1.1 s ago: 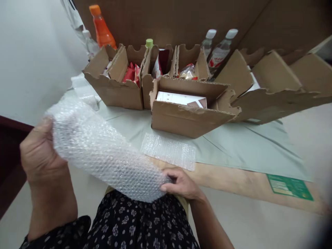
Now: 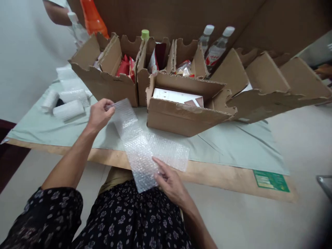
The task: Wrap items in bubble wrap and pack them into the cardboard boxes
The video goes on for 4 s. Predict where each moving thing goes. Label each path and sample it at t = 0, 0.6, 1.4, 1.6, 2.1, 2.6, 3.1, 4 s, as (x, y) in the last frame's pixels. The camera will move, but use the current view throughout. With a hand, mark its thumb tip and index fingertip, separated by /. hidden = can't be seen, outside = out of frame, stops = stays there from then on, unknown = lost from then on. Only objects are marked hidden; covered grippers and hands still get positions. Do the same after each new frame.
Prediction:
long bubble wrap strip: (135, 144) (120, 133) (124, 132) (127, 131) (124, 129) (121, 122) (124, 142) (229, 97)
left hand: (114, 109)/(114, 107) (113, 150)/(115, 134) (119, 152)/(121, 141) (120, 144)/(121, 139) (119, 142)/(121, 133) (114, 130)/(113, 125) (126, 147)/(127, 139) (142, 145)/(144, 142)
right hand: (155, 173)/(151, 158) (140, 138)/(135, 133) (134, 146)/(129, 144) (136, 141)/(134, 136) (132, 136)/(128, 135) (129, 132)/(125, 128) (134, 150)/(134, 132) (237, 95)/(239, 97)

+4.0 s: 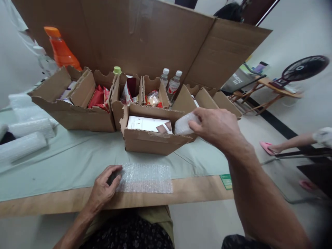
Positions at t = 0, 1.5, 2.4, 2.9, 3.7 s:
long bubble wrap strip: (185, 124) (219, 159) (219, 159) (219, 159) hidden
cardboard box with white and brown carton: (156, 133) (86, 152) (193, 145) (195, 142) (178, 110)
left hand: (120, 174)/(122, 169) (88, 178)/(73, 158) (168, 147)/(158, 130) (182, 162)/(174, 143) (162, 154)/(159, 142)
right hand: (190, 121)/(192, 122) (150, 167)/(161, 136) (204, 177)/(217, 165) (198, 165)/(198, 161) (178, 128)/(178, 134)

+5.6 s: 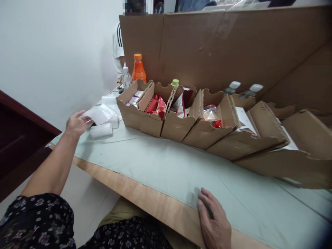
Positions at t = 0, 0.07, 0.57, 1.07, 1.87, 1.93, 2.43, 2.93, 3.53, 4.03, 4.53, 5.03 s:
short bubble wrap sheet: (100, 114) (100, 120) (102, 125) stops
bubble wrap strip: (101, 130) (101, 130) (95, 129) (117, 147) (168, 190) (165, 192) (169, 197) (166, 200) (173, 182) (173, 182) (172, 181) (180, 201)
left hand: (87, 110)/(90, 112) (88, 114)/(91, 116) (102, 136)/(95, 135) unknown
right hand: (200, 202)/(198, 196) (200, 202)/(198, 196) (202, 203)/(197, 197) (198, 204)/(195, 196) (174, 202)/(179, 205) (169, 204)/(175, 207) (208, 206)/(207, 193) (197, 203)/(189, 198) (236, 207)/(246, 201) (188, 196)/(190, 181) (218, 192)/(216, 182) (232, 245)/(226, 227)

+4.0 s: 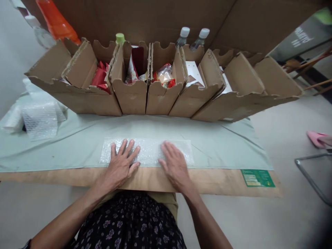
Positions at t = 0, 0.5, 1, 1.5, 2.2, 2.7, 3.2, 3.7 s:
bubble wrap strip: (147, 151) (146, 152) (153, 167) (157, 174) (153, 148) (152, 155) (150, 155) (152, 152)
left hand: (135, 160)/(139, 148) (113, 153)/(108, 144) (115, 139)/(116, 131) (150, 188)/(158, 171) (142, 162)/(142, 144) (141, 175)/(147, 165) (143, 173)/(145, 159) (142, 155)/(144, 148)
right hand: (159, 158)/(159, 145) (181, 145)/(179, 139) (189, 180)/(186, 169) (172, 204)/(166, 197) (165, 177)/(161, 165) (159, 172)/(153, 167) (158, 174)/(152, 170) (156, 168)/(152, 159)

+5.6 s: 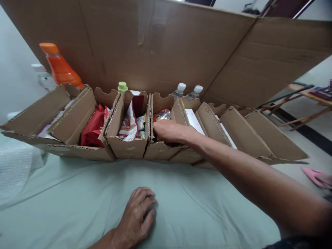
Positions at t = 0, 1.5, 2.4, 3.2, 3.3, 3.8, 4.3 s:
cardboard box with clear and red snack pack: (166, 126) (166, 126) (185, 214) (181, 191) (179, 185) (174, 171) (164, 130)
left hand: (151, 209)/(159, 204) outside/(127, 208) outside/(122, 235) (151, 247)/(137, 203) (159, 246)/(145, 201) (152, 201)/(148, 172) (144, 175)/(139, 159)
right hand: (154, 134)/(153, 135) outside outside (215, 245)/(209, 220) (211, 234)/(201, 217) (185, 222)/(184, 217) (166, 163)/(168, 169)

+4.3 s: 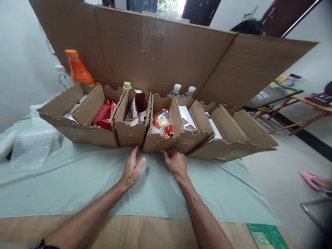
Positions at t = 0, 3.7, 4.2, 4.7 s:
cardboard box with clear and red snack pack: (162, 124) (160, 117) (161, 114) (161, 112)
cardboard box with white and maroon bag: (133, 118) (165, 165) (163, 168) (160, 161)
right hand: (163, 151)/(164, 156) (188, 199)/(190, 188) (181, 194)/(182, 183) (186, 198)/(185, 186)

